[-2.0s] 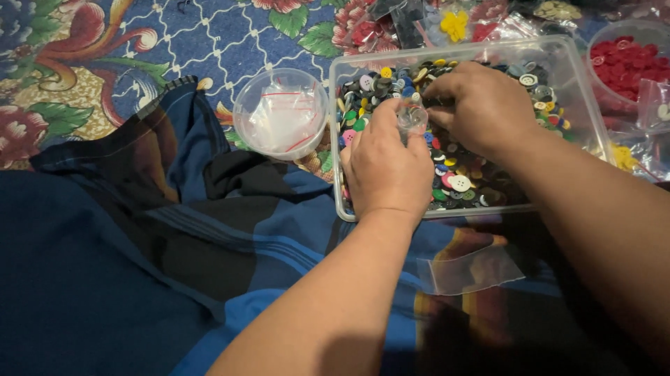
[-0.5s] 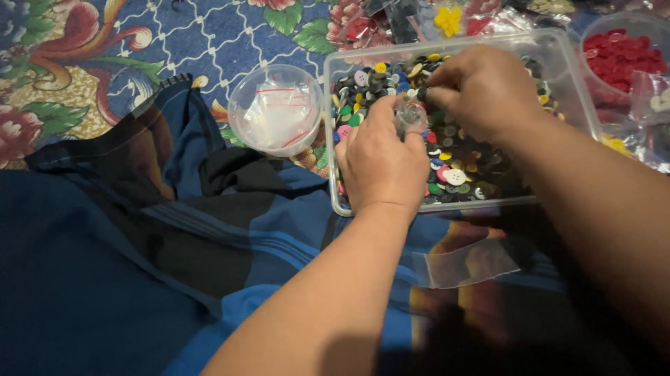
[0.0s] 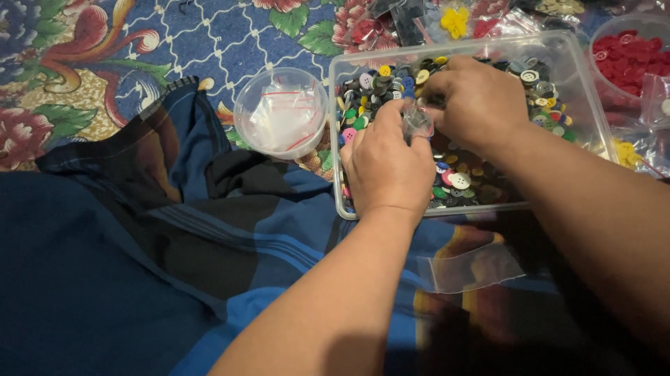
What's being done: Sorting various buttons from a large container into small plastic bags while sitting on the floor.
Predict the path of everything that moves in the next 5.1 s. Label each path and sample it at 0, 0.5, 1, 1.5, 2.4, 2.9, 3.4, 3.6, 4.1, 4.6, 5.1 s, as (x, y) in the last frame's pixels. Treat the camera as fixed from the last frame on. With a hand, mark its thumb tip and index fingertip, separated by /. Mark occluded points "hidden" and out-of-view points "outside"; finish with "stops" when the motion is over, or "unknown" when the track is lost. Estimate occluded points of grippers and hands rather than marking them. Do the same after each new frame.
small clear plastic bag of buttons: (417, 121) (416, 123) (417, 122) (416, 124) (414, 131) (417, 127) (435, 104) (436, 105) (399, 124) (380, 117) (386, 120)
left hand: (419, 132)/(405, 108) (418, 134)/(410, 111) (418, 134)/(408, 108) (417, 133)/(407, 111) (421, 150)/(408, 104) (425, 143)/(409, 109) (409, 129)/(405, 116) (405, 131)/(402, 121) (410, 132)/(390, 108) (388, 128)/(366, 96) (393, 136)/(376, 106)
right hand: (431, 113)/(432, 99) (498, 68)/(498, 77) (493, 70)/(487, 70) (481, 104)/(485, 102) (425, 143)/(422, 125) (445, 117)/(444, 113) (466, 89)/(464, 76) (463, 85)/(463, 71) (444, 95)/(432, 87) (409, 173)/(386, 147) (492, 112)/(483, 99)

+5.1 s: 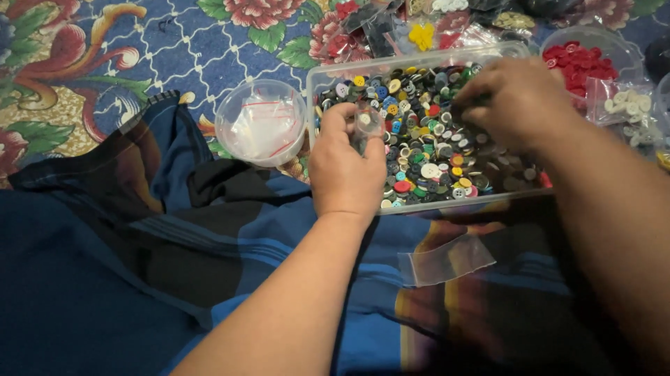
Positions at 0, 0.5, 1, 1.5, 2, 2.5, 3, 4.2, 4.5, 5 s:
small clear plastic bag of buttons: (365, 124) (368, 126) (371, 127) (370, 125) (371, 129) (443, 124) (436, 131) (433, 137) (433, 130) (435, 130)
left hand: (372, 139)/(355, 110) (374, 144)/(357, 110) (375, 142)/(360, 111) (373, 142)/(355, 108) (371, 140)/(359, 111) (439, 143)/(434, 114) (431, 145)/(425, 119) (438, 154)/(431, 117) (427, 147)/(425, 117) (428, 148)/(424, 116)
right hand: (470, 114)/(461, 103) (397, 161)/(398, 146) (459, 101)/(460, 99) (420, 131)/(419, 110) (468, 138)/(455, 124) (475, 134)/(476, 116) (457, 110)/(456, 107) (449, 136)/(448, 133) (492, 112)/(488, 102) (471, 112)/(468, 114)

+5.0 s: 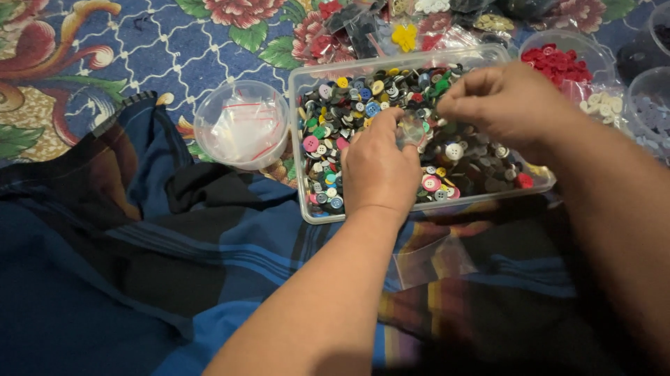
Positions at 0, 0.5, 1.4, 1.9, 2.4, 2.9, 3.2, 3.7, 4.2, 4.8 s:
small clear plastic bag of buttons: (411, 131) (409, 131) (407, 132) (407, 135) (401, 140) (409, 136) stops
right hand: (445, 112)/(442, 114) (446, 124)/(444, 120) (436, 107)/(426, 107) (440, 123)/(437, 118) (412, 141)/(412, 139) (506, 125)/(523, 113) (488, 136)/(501, 125) (476, 115)/(478, 108) (451, 116)/(453, 107) (453, 119)/(460, 117)

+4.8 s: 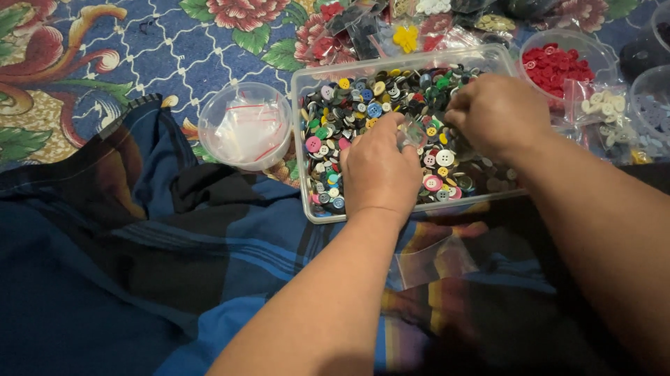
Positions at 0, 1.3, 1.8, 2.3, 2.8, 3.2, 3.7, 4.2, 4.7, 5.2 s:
small clear plastic bag of buttons: (411, 134) (411, 134) (413, 132) (413, 132) (408, 131) (401, 130) (416, 102) (402, 116) (366, 139) (364, 136)
left hand: (405, 149)/(402, 123) (407, 149)/(402, 123) (406, 150)/(402, 121) (406, 149)/(401, 123) (401, 148)/(398, 124) (400, 146)/(395, 122) (378, 127)/(368, 112) (384, 130)/(381, 125) (370, 155)/(354, 115) (377, 145)/(361, 117)
right hand: (453, 118)/(460, 116) (450, 129)/(463, 124) (452, 97)/(457, 97) (447, 110)/(443, 103) (418, 126)/(424, 116) (421, 129)/(417, 129) (455, 68)/(446, 71) (430, 87)/(426, 99) (373, 140)/(377, 150) (457, 101)/(454, 90)

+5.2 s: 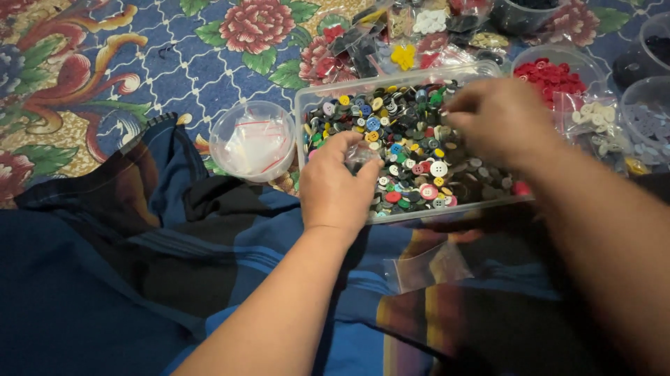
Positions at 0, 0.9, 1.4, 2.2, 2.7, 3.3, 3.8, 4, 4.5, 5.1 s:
small clear plastic bag of buttons: (360, 158) (396, 154) (391, 153) stops
left hand: (373, 167)/(357, 139) (403, 163)/(391, 135) (402, 164)/(384, 135) (401, 165)/(385, 137) (398, 166)/(386, 135) (399, 166)/(386, 137) (399, 165)/(387, 136) (400, 166)/(387, 136) (403, 167)/(389, 136) (401, 161)/(383, 135)
right hand: (453, 122)/(450, 110) (414, 133)/(414, 141) (463, 115)/(461, 108) (456, 111)/(453, 113) (407, 144)/(411, 151) (467, 125)/(468, 118) (453, 114)/(447, 111) (422, 125)/(418, 128) (433, 129)/(431, 118) (406, 158)/(378, 130)

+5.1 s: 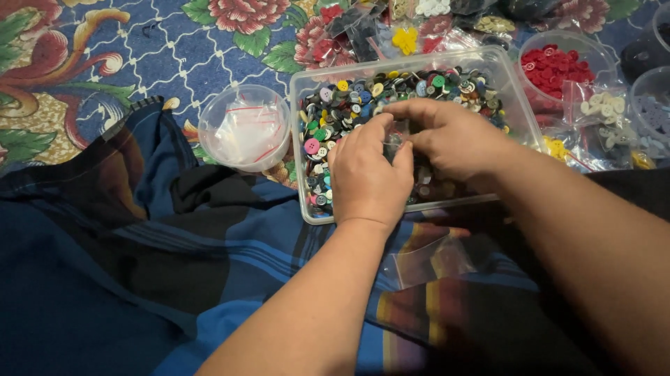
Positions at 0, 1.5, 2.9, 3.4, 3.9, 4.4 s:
small clear plastic bag of buttons: (396, 140) (397, 134) (389, 128) (379, 125) (375, 127) (373, 129)
left hand: (408, 147)/(389, 121) (404, 151)/(393, 120) (404, 141)/(379, 113) (391, 132)/(372, 110) (389, 134)/(364, 107) (388, 134)/(363, 110)
right hand: (414, 144)/(384, 115) (415, 123)/(416, 110) (430, 124)/(404, 107) (471, 76)/(457, 64) (461, 118)/(459, 109) (442, 135)/(440, 131)

